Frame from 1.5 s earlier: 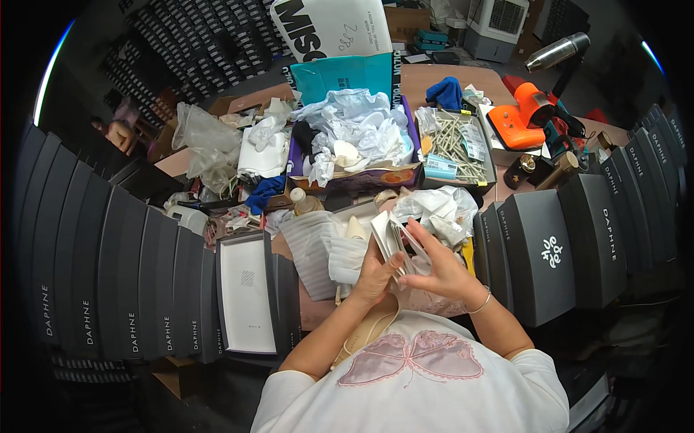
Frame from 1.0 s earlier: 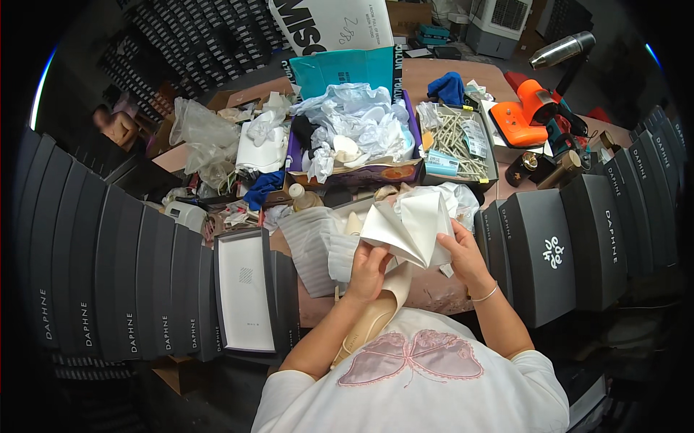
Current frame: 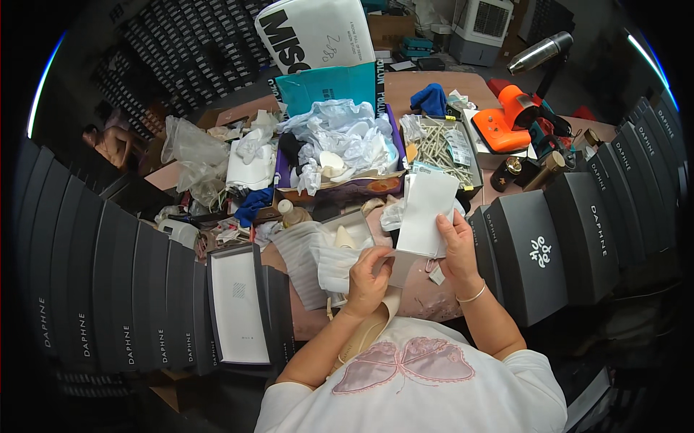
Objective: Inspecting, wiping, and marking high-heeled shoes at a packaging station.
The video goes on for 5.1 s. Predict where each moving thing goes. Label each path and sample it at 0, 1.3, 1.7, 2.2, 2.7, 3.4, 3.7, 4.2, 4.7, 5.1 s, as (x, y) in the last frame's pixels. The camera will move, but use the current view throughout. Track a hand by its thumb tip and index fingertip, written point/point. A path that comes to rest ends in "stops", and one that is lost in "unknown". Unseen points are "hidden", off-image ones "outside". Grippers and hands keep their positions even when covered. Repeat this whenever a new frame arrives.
folded strip of white labels: (421, 227) (362, 266) (363, 265) (363, 265) (365, 265) (382, 242) (399, 259) (397, 275) (393, 277) (394, 281)
left hand: (390, 263)/(386, 245) (345, 243)/(357, 231) (349, 245)/(362, 230) (351, 246)/(361, 230) (349, 245)/(364, 235) (387, 265)/(383, 240) (391, 263)/(398, 255) (393, 267)/(396, 256) (390, 265)/(394, 256) (389, 262)/(396, 256)
right hand: (442, 215)/(432, 202) (382, 286)/(379, 259) (377, 309)/(369, 289) (377, 304)/(371, 290) (385, 300)/(365, 274) (403, 253)/(393, 236) (406, 239)/(405, 213) (403, 244)/(404, 236) (412, 243)/(407, 233) (414, 249)/(407, 242)

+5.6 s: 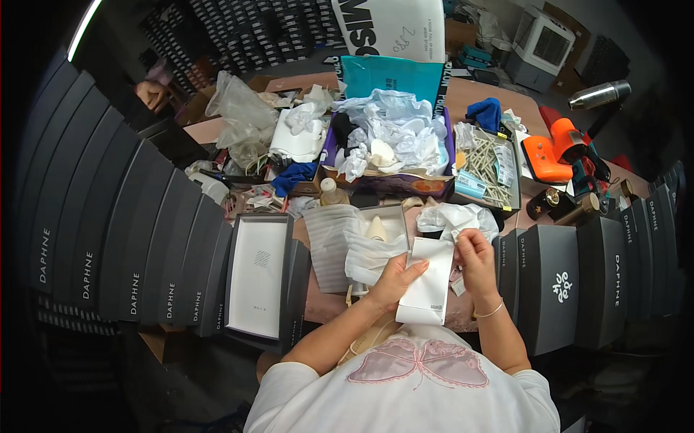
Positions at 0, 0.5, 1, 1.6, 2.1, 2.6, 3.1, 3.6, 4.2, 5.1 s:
folded strip of white labels: (427, 280) (417, 265) (484, 225) (462, 213) (457, 151) (441, 164) hidden hidden hidden hidden
cream pointed high-heeled shoe: (372, 333) (372, 333) (383, 305) (374, 281) (381, 273) (387, 264) (392, 256) (376, 259) (376, 253) (407, 281)
left hand: (421, 261)/(429, 258) (413, 253)/(417, 245) (411, 287)/(408, 269) (414, 245)/(414, 222) (459, 233)/(460, 220) (433, 251)/(434, 236) (405, 261)/(407, 248) (375, 288)/(365, 257) (363, 281)/(364, 266) (413, 293)/(415, 271)
right hand: (467, 236)/(465, 236) (426, 273)/(436, 235) (488, 231)/(505, 206) (468, 225)/(484, 198) (463, 160)/(470, 136) (446, 156)/(457, 143) (470, 170)/(477, 163) (435, 275)/(441, 261) (426, 274)/(436, 247) (467, 246)/(465, 222)

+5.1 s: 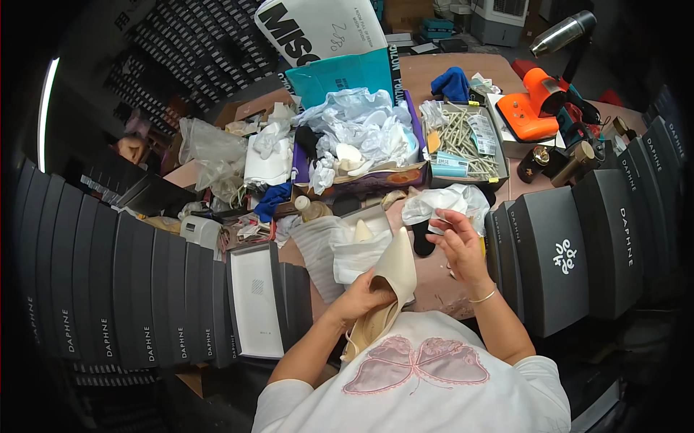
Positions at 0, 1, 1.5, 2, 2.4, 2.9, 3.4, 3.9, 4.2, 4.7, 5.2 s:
cream pointed high-heeled shoe: (388, 287) (389, 289) (390, 294) (333, 277) (418, 267) (419, 288) stops
cream pointed high-heeled shoe: (362, 235) (362, 235) (362, 235) (362, 235) (362, 235) (373, 260) (385, 257) (380, 296) (395, 291) (410, 292) (403, 278)
left hand: (400, 296)/(401, 272) (393, 296)/(395, 276) (396, 305)/(397, 280) (330, 272)/(329, 261) (341, 286)/(332, 274) (355, 287)/(356, 274) (353, 295)/(358, 282) (355, 290)/(375, 281) (378, 292)/(399, 277) (395, 288)/(399, 273) (400, 276)/(411, 269)
right hand: (445, 238)/(441, 212) (415, 251)/(410, 204) (405, 262)/(389, 217) (405, 282)/(399, 253) (445, 307)/(440, 272) (377, 299)/(382, 290) (409, 309)/(412, 303) (425, 305)/(420, 297) (422, 296)/(423, 269) (430, 293)/(426, 272) (398, 333)/(411, 293)

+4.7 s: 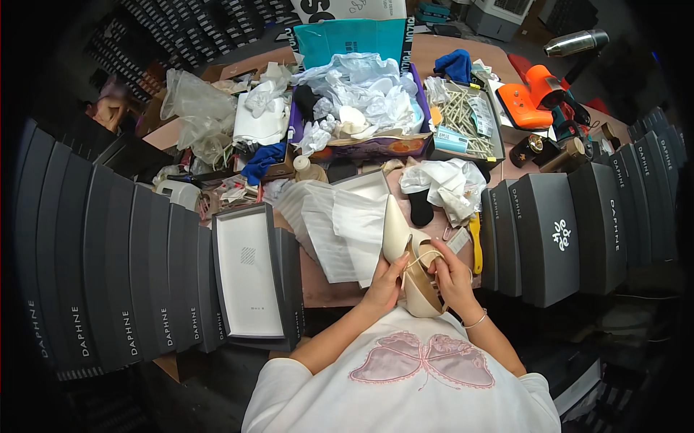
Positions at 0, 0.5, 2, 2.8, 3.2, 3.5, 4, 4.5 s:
cream pointed high-heeled shoe: (411, 261) (410, 243) (457, 260) (450, 296) (439, 293) (440, 292) stops
white tissue paper: (445, 184) (445, 184) (379, 249) (390, 262) (393, 262) (399, 261) (398, 261) (423, 253)
left hand: (403, 255)/(402, 241) (407, 243)/(414, 237) (370, 298)/(375, 270) (371, 266)/(371, 255) (378, 282)/(377, 273) (384, 285)/(380, 279) (388, 282)/(383, 277) (401, 267)/(401, 263)
right hand: (438, 260)/(434, 239) (406, 302)/(417, 261) (481, 302)/(441, 276) (473, 326)/(436, 313) (464, 318)/(429, 316) (467, 315)/(437, 319) (474, 304)/(437, 305) (472, 300)/(432, 299)

